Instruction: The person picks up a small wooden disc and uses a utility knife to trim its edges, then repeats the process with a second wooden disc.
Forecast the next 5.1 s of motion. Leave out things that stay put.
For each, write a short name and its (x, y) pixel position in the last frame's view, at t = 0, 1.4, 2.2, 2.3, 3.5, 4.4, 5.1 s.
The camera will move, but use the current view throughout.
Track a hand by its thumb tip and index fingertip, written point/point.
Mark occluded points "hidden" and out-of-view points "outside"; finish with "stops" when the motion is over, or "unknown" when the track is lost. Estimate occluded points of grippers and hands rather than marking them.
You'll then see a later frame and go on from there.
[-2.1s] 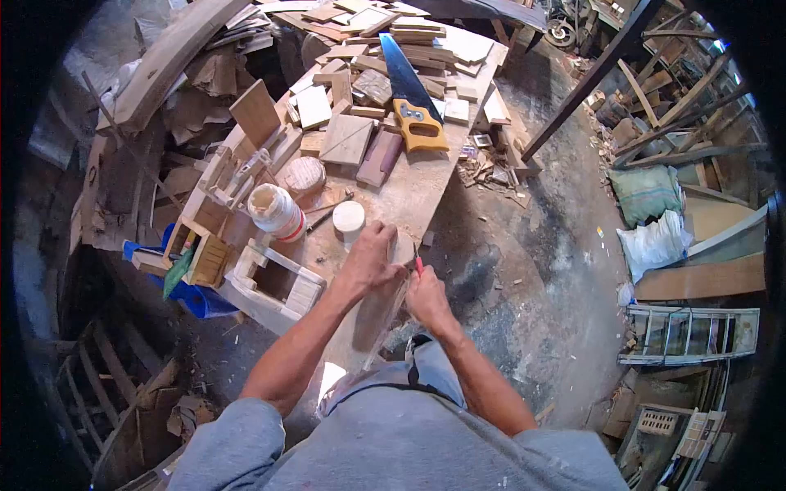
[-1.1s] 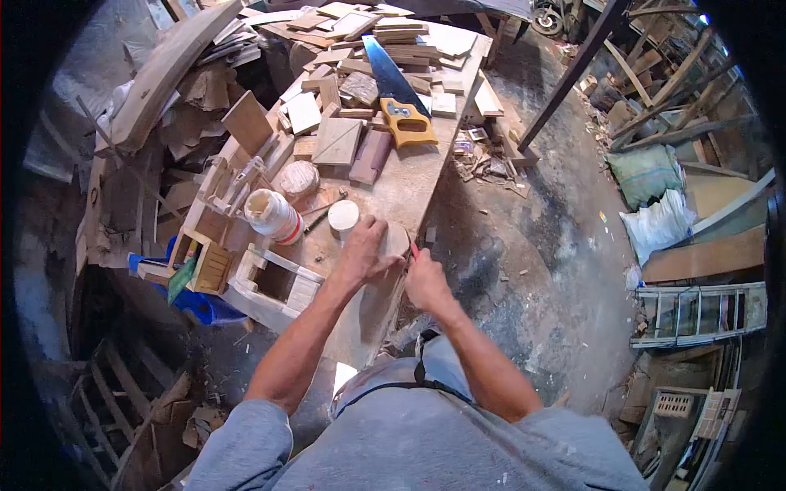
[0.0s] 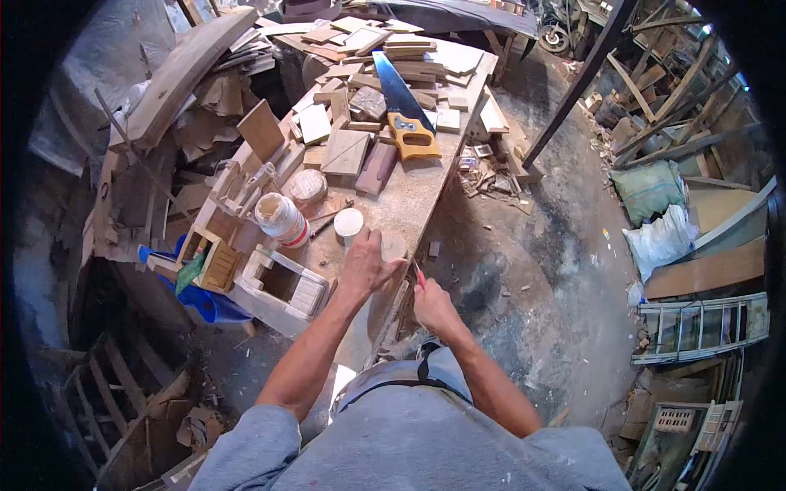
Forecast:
red utility knife: (420, 277) (440, 267) (431, 264) (424, 268) (419, 260) stops
right hand: (417, 284)/(423, 290) (431, 276)/(425, 284) (422, 272)/(420, 279) (418, 274)/(417, 281) (414, 267)/(416, 270) (408, 272)/(412, 276) (409, 272)/(414, 278)

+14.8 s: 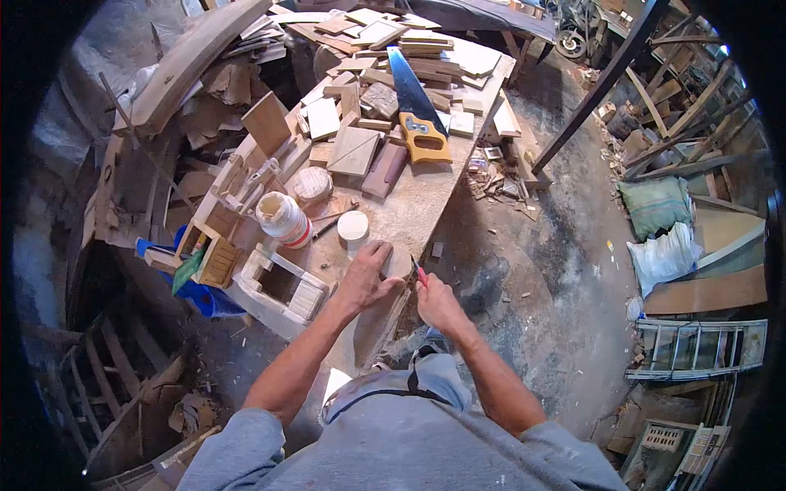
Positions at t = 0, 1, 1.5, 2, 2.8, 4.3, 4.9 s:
red utility knife: (421, 275) (424, 278) (419, 281) (426, 276) (453, 258) (434, 278) (427, 275)
left hand: (397, 283)/(387, 248) (403, 282)/(388, 248) (400, 283)/(390, 250) (400, 276)/(389, 253) (402, 269)/(385, 245) (396, 252)/(396, 240) (398, 253)/(396, 242)
right hand: (419, 283)/(425, 286) (415, 287)/(414, 295) (413, 285)/(414, 291) (417, 281)/(415, 291) (449, 265)/(450, 272) (427, 285)/(427, 289) (422, 283)/(426, 287)

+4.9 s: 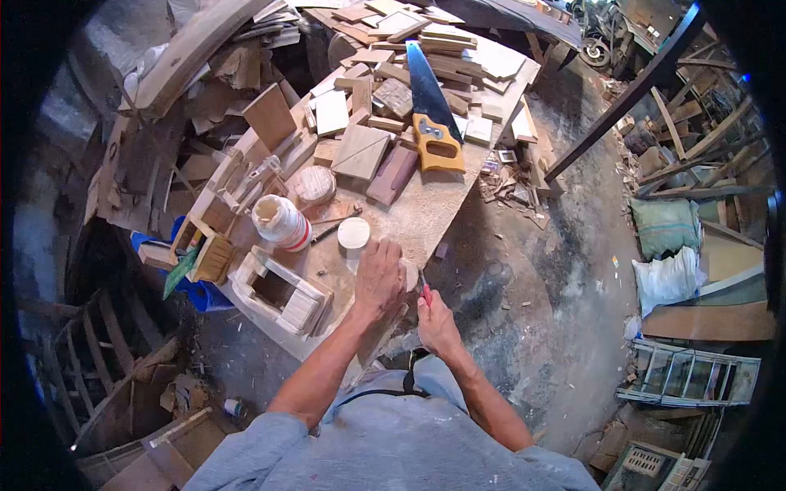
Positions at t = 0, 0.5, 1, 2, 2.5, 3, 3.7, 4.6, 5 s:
red utility knife: (427, 292) (460, 293) (471, 294) (459, 296) (449, 286) (441, 268) (431, 284) (424, 289) (449, 286)
left hand: (399, 267)/(397, 255) (396, 262)/(389, 249) (396, 284)/(408, 248) (399, 289)/(387, 263) (403, 292)/(388, 260) (418, 290)/(400, 248) (413, 287)/(398, 247) stops
right hand: (421, 300)/(425, 303) (448, 299)/(448, 305) (460, 301)/(458, 308) (449, 303)/(448, 311) (430, 294)/(434, 286) (423, 275)/(421, 279) (426, 291)/(426, 291) (418, 296)/(420, 296) (438, 293)/(433, 299)

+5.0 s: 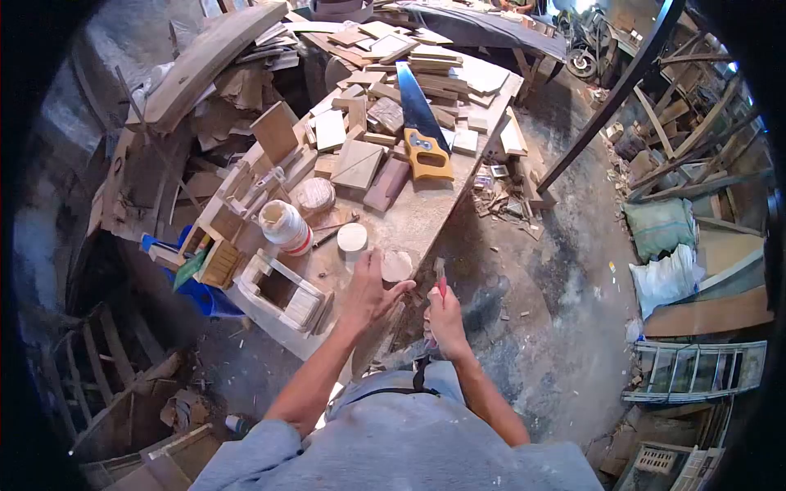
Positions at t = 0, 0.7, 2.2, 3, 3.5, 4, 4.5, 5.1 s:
red utility knife: (442, 284) (417, 285) (417, 286) (419, 287) (425, 287) (417, 284) (419, 291) (426, 275)
right hand: (432, 291)/(428, 298) (411, 289)/(414, 294) (413, 291)/(413, 296) (413, 291)/(413, 296) (417, 291)/(417, 298) (411, 289)/(413, 294) (412, 294)/(413, 298) (415, 280)/(413, 290)

